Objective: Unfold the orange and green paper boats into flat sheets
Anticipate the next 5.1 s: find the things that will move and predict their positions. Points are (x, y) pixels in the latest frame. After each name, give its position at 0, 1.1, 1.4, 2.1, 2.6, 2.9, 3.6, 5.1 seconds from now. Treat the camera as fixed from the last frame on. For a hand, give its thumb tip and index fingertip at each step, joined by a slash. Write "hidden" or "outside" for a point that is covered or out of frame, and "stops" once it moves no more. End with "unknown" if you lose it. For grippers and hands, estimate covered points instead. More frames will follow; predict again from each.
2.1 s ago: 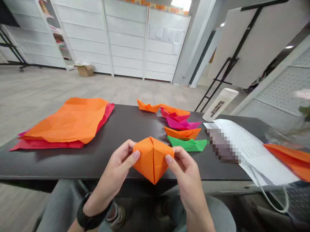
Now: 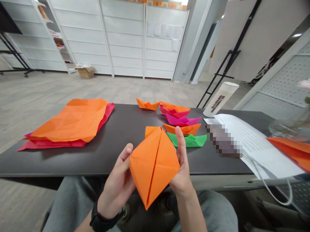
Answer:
orange paper boat: (154, 166) (162, 172) (169, 183) (167, 182) (155, 183) (163, 182) (153, 166) (143, 167)
left hand: (135, 154)/(130, 154) (156, 188)/(139, 138) (139, 193)/(150, 174) (143, 172)/(142, 180) (145, 183)/(147, 185) (142, 189)/(146, 192) (139, 159)/(137, 150) (128, 163)/(118, 159)
right hand: (156, 168)/(174, 129) (166, 185)/(161, 144) (177, 192)/(177, 191) (173, 195)/(185, 199) (158, 181)/(149, 170) (173, 164)/(165, 164) (168, 162)/(154, 156) (156, 174)/(150, 157)

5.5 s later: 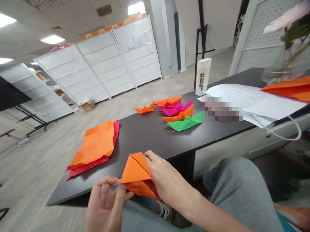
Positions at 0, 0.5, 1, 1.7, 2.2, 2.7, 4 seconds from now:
orange paper boat: (139, 175) (117, 208) (107, 217) outside outside (95, 225) (120, 215)
left hand: (125, 181)/(116, 184) (88, 225)/(80, 223) (90, 221)/(90, 196) outside/(78, 222) outside/(83, 226) outside/(89, 218) outside/(88, 228)
right hand: (152, 170)/(138, 171) (133, 184)/(124, 181) (129, 196)/(120, 211) outside outside (128, 180)/(127, 183) (129, 180)/(127, 184)

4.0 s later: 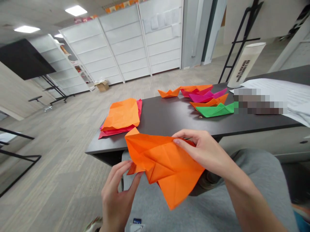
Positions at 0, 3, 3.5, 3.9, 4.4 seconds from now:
orange paper boat: (164, 164) hidden (119, 107) (112, 114) (117, 124)
right hand: (174, 140)/(170, 143) (197, 118)/(191, 117) (146, 106)/(149, 108) (132, 107)/(134, 99) (143, 110)/(141, 105)

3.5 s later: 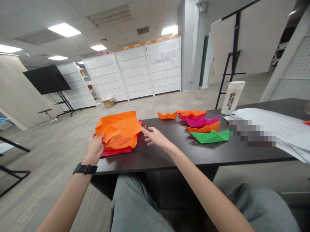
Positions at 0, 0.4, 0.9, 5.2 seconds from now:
orange paper boat: (119, 130) (113, 136) (117, 146) (114, 141)
green paper boat: (210, 137) (210, 137) (210, 137) (133, 200)
left hand: (104, 134)/(100, 132) (99, 142)/(94, 141) (100, 151)/(100, 150) unknown
right hand: (142, 131)/(145, 132) (131, 128)/(134, 121) (141, 132)/(140, 127) (136, 211)/(141, 195)

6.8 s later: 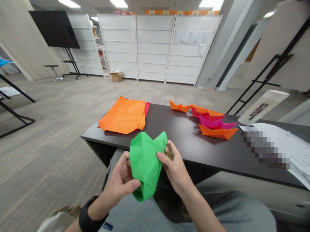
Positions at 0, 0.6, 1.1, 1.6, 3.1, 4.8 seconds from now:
green paper boat: (146, 164) (144, 157) (148, 158) (140, 155) (135, 193) (123, 179)
left hand: (138, 181)/(139, 163) (138, 170)/(138, 154) (132, 179)/(141, 157) (145, 189)/(140, 153) (129, 170)/(137, 170) unknown
right hand: (157, 152)/(159, 145) (156, 175)/(149, 155) (156, 150)/(153, 147) (148, 157)/(155, 140) (155, 163)/(149, 165) (136, 163)/(142, 144)

